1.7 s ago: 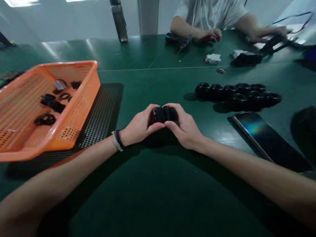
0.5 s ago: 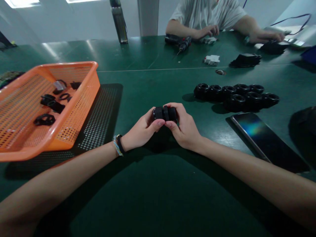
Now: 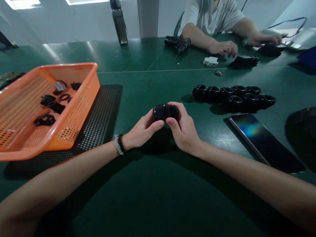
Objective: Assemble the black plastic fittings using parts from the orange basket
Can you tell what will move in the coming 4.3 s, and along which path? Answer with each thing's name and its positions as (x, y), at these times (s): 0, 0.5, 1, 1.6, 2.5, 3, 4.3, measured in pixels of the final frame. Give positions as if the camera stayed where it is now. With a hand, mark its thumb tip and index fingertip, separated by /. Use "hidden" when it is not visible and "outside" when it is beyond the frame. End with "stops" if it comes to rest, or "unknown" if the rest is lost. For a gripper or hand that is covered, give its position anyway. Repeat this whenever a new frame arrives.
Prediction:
left hand: (165, 121)/(166, 117) (165, 119)/(162, 119) (165, 118)/(160, 118) (157, 101)/(161, 123) (158, 108)/(164, 118) (155, 107)/(161, 120) (162, 105)/(165, 119)
right hand: (166, 119)/(164, 108) (164, 123)/(163, 110) (164, 117)/(162, 112) (168, 113)/(164, 115) (173, 111)/(169, 114) (173, 112)/(168, 113) (176, 109)/(171, 111)

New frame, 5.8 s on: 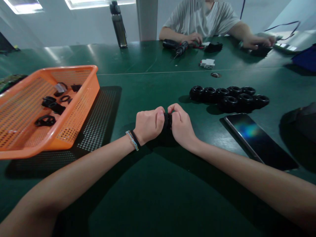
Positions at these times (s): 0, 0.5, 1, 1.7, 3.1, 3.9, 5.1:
left hand: (162, 110)/(163, 118) (160, 105)/(163, 125) (158, 111)/(164, 126) (161, 111)/(162, 123) (163, 113)/(164, 119) (166, 114)/(165, 118) (160, 110)/(162, 120)

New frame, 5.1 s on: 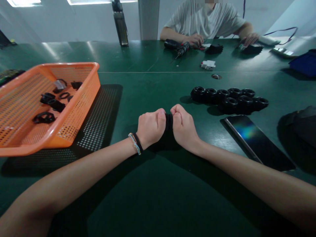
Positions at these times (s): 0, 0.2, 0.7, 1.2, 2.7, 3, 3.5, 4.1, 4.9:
left hand: (162, 110)/(164, 119) (166, 111)/(164, 118) (167, 114)/(164, 119) (163, 104)/(166, 125) (163, 105)/(165, 125) (162, 109)/(165, 126) (163, 110)/(168, 120) (169, 114)/(167, 117) (162, 108)/(167, 121)

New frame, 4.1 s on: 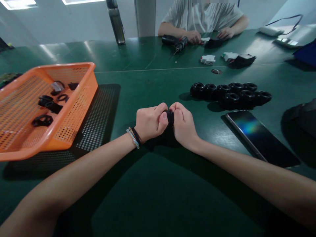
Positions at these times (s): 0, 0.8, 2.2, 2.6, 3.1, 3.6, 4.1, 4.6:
black plastic fitting with cap: (169, 118) (167, 117) (169, 118) (170, 121) (168, 119) (171, 116) (170, 114) (164, 102)
left hand: (167, 112)/(166, 116) (159, 107)/(166, 119) (163, 105)/(165, 122) (166, 104)/(166, 125) (160, 106)/(163, 125) (167, 107)/(165, 114) (170, 108)/(167, 111) (167, 106)/(167, 96)
right hand: (175, 109)/(173, 116) (174, 111)/(171, 113) (171, 110)/(167, 114) (174, 116)/(169, 117) (174, 111)/(170, 114) (175, 106)/(173, 114) (174, 104)/(171, 112) (167, 114)/(163, 110)

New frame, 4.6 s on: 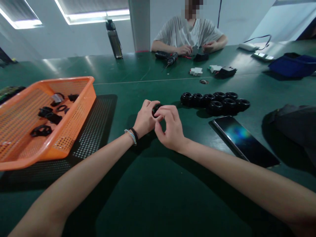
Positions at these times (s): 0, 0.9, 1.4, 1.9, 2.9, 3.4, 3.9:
black plastic fitting with cap: (157, 111) (197, 107) (203, 108) stops
left hand: (160, 114)/(160, 105) (200, 112)/(200, 103) (192, 123)/(196, 115) (151, 147)/(160, 139) (88, 98)/(90, 95) (73, 111)/(71, 110) (70, 111)/(67, 110)
right hand: (158, 122)/(155, 118) (132, 180)/(139, 178) (139, 151)/(133, 141) (140, 153)/(131, 137) (168, 115)/(172, 120) (165, 117)/(169, 123) (165, 117)/(167, 123)

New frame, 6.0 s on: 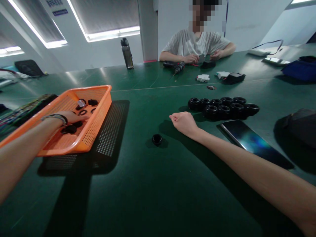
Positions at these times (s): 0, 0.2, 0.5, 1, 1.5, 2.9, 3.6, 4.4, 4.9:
black plastic cap nut: (157, 140) (157, 140) (157, 140) hidden hidden (163, 124) (169, 121) (166, 123) (167, 124)
black threaded fitting body: hidden hidden (76, 97) (171, 135) (167, 137) (152, 124) (151, 121) (155, 123) (156, 123)
right hand: (172, 117)/(176, 125) (174, 119)/(175, 126) (175, 121)/(173, 127) (173, 123)/(171, 126) (174, 121)/(172, 126) (160, 131)/(160, 113) (164, 126)/(163, 118) (164, 128)/(161, 121) (163, 128)/(161, 121)

